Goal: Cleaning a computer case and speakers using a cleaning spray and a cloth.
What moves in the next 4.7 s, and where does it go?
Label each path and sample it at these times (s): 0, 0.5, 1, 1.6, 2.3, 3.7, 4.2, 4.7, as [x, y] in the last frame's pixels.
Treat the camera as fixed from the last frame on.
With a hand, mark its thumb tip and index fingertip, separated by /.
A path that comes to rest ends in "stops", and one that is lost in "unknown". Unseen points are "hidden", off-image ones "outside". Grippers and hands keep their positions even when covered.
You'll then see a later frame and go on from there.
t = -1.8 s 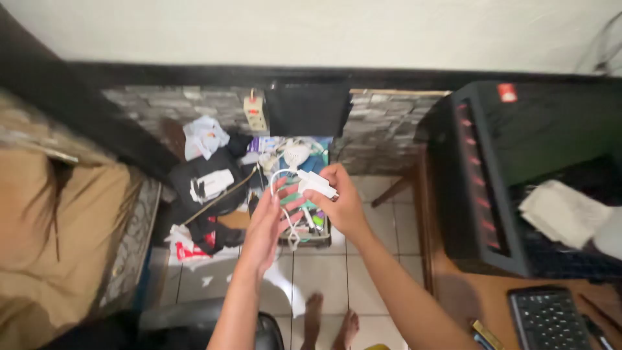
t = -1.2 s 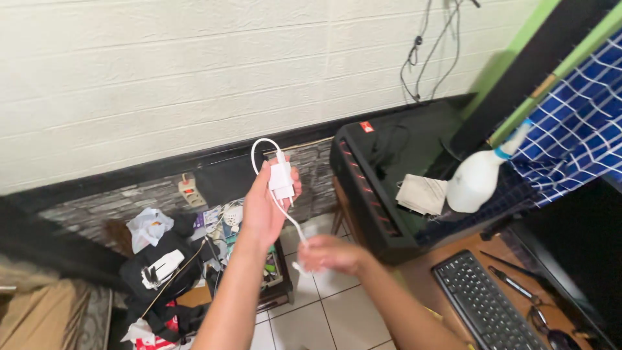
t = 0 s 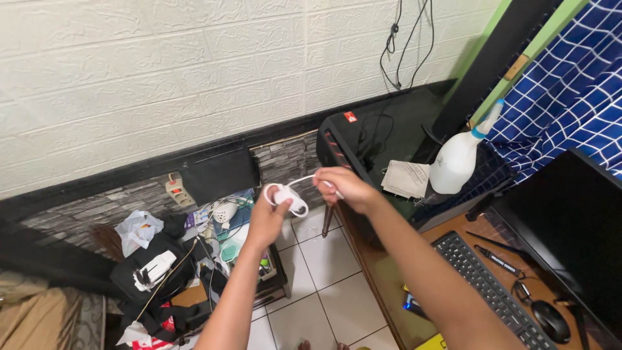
white charger with cable: [288, 198] [286, 191] [264, 224] [216, 286] [222, 260] [204, 242] stops
left hand: [290, 201]/[284, 191] [271, 184]/[284, 185] [256, 220]/[257, 215] [195, 278]/[210, 276] [172, 306]/[180, 301] [229, 288]/[253, 277] [230, 286]/[252, 279] [284, 216]/[293, 212]
right hand: [319, 179]/[317, 185] [295, 213]/[298, 221] [268, 230]/[273, 223] [219, 287]/[214, 288] [221, 257]/[222, 261] [293, 260]/[280, 274] [293, 250]/[281, 260] [340, 210]/[332, 206]

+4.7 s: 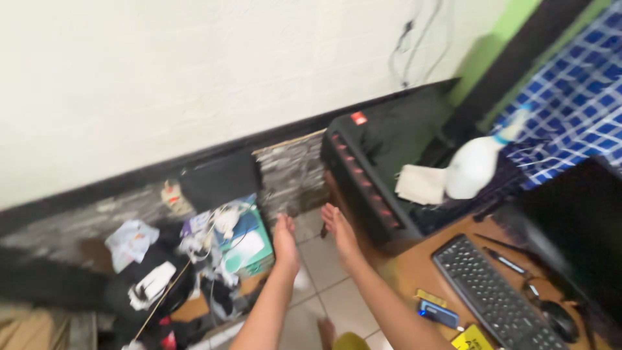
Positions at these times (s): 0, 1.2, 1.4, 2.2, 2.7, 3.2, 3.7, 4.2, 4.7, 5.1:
white spray bottle with blue nozzle: [474, 165] [458, 164] [454, 168] [456, 223] [454, 241] [461, 249] [485, 273] [485, 263] [477, 257] [478, 254]
beige cleaning cloth: [421, 184] [413, 178] [412, 183] hidden hidden hidden hidden [425, 171] [409, 160] [399, 163]
left hand: [278, 217]/[286, 213] [413, 198]/[419, 178] [408, 191]/[411, 181] [451, 243]/[457, 229] [451, 257]/[453, 249] [456, 264]/[457, 253] [482, 294]/[484, 278] [420, 172]/[426, 160] [407, 179]/[420, 156] [384, 174]/[409, 169]
right hand: [338, 210]/[327, 205] [466, 135]/[495, 120] [465, 135]/[472, 121] [465, 171]/[462, 161] [447, 181]/[443, 181] [460, 185]/[455, 187] [492, 210]/[480, 206] [498, 216]/[483, 207] [482, 215]/[470, 202] [480, 210]/[464, 205]

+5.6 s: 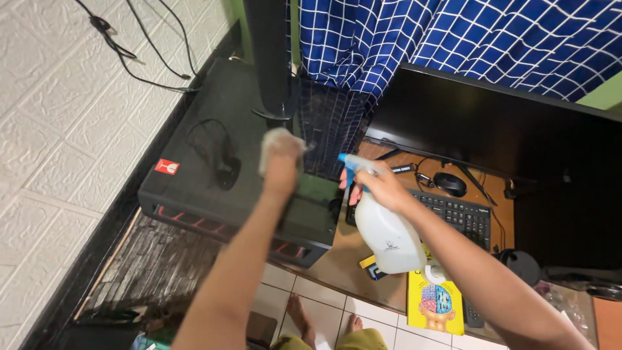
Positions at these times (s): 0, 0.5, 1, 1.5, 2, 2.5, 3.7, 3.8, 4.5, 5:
white spray bottle with blue nozzle: [387, 226] [396, 223] [392, 226] [398, 231] [399, 217] [396, 212] [323, 193] [316, 187] [347, 190] [370, 188]
beige cleaning cloth: [280, 149] [213, 154] [295, 209] [302, 180] [229, 181] [229, 182] stops
left hand: [290, 161]/[294, 140] [220, 171]/[226, 148] [289, 237]/[314, 217] [309, 198]/[319, 187] [241, 199]/[251, 179] stops
right hand: [359, 175]/[344, 176] [364, 179]/[350, 181] [364, 180]/[346, 180] [365, 185]/[352, 189] [374, 164]/[364, 167] [363, 158]/[357, 164] [270, 144]/[266, 151] [260, 144]/[262, 152] [296, 143]/[292, 152] [322, 143]/[318, 152]

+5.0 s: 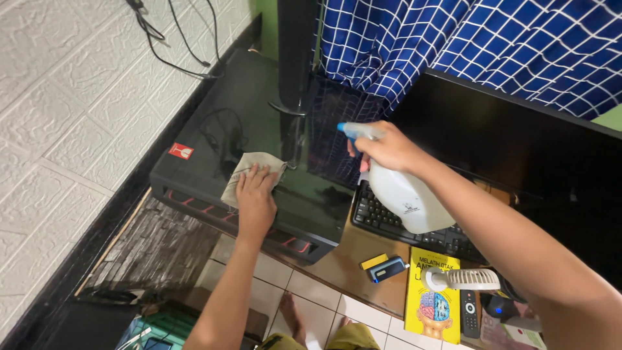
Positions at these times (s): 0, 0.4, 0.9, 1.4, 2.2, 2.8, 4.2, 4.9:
white spray bottle with blue nozzle: [403, 191] [415, 200] [426, 207] [406, 210] [415, 208] [406, 209] [368, 243] [365, 267]
beige cleaning cloth: [254, 176] [255, 175] [255, 175] [255, 175] [258, 174] [261, 171] [261, 174] [274, 179]
left hand: [267, 190]/[274, 173] [267, 187]/[275, 172] [266, 188]/[276, 172] [267, 187]/[276, 172] [269, 188]/[277, 172] [271, 186]/[279, 166] [272, 188]/[272, 164] [252, 174]/[261, 163]
right hand: [359, 143]/[352, 151] [375, 150]/[365, 155] [386, 157]/[377, 162] [365, 168]/[354, 170] [374, 168]/[368, 174] [366, 173]/[358, 177] [379, 225]/[378, 209] [377, 272]/[399, 232]

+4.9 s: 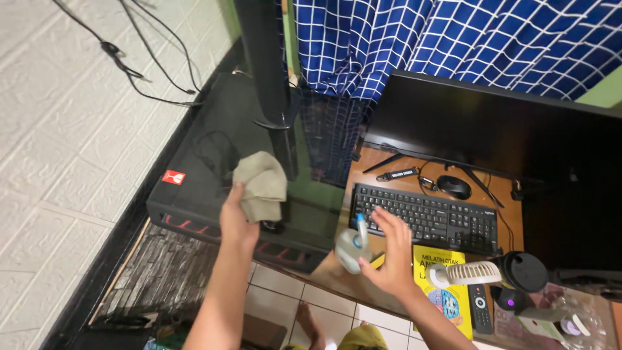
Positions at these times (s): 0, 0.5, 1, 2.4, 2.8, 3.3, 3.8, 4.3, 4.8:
beige cleaning cloth: [260, 186] [301, 210] [320, 182] [349, 124] [316, 155] [282, 192] [273, 194] [292, 166] [303, 143]
left hand: [239, 183]/[247, 172] [283, 207]/[283, 186] [293, 175]/[302, 164] [268, 182]/[258, 165] [210, 193]/[195, 180] [196, 197]/[187, 187] [194, 195]/[183, 189] [199, 189]/[182, 185] [265, 137]/[249, 127]
right hand: [360, 256]/[374, 216] [316, 175]/[312, 171] [336, 137]/[342, 134] [329, 143]/[337, 123] [304, 185]/[296, 145] [262, 225]/[244, 202] [272, 223]/[249, 199] [309, 167]/[287, 159] [310, 161]/[300, 144]

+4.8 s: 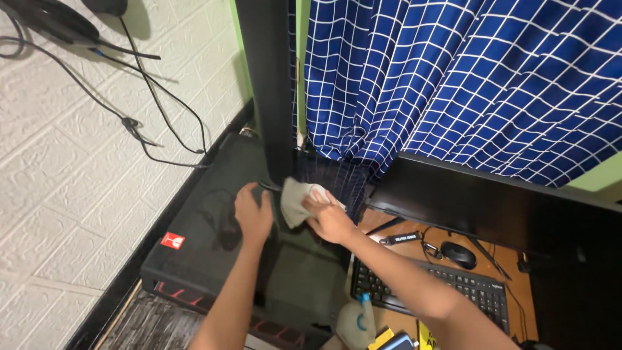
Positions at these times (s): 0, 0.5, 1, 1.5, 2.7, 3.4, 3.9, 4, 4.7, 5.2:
beige cleaning cloth: [307, 202] [273, 261] [251, 230] [240, 220] [236, 134] [225, 166] [243, 152] [242, 159] [205, 239] [225, 276]
left hand: [269, 194]/[254, 184] [203, 253]/[195, 244] [201, 269]/[195, 259] [198, 273]/[198, 266] [235, 247]/[210, 228] [236, 249]/[211, 230] [237, 247]/[212, 229] [238, 249]/[212, 231] [177, 313]/[175, 303] [160, 334]/[164, 324]
right hand: [312, 221]/[304, 203] [271, 287]/[245, 270] [236, 238]/[220, 226] [222, 229]/[209, 219] [234, 128]/[232, 105] [212, 173]/[206, 164] [226, 154]/[230, 136] [225, 165]/[228, 146] [188, 257]/[175, 236] [228, 301]/[193, 294]

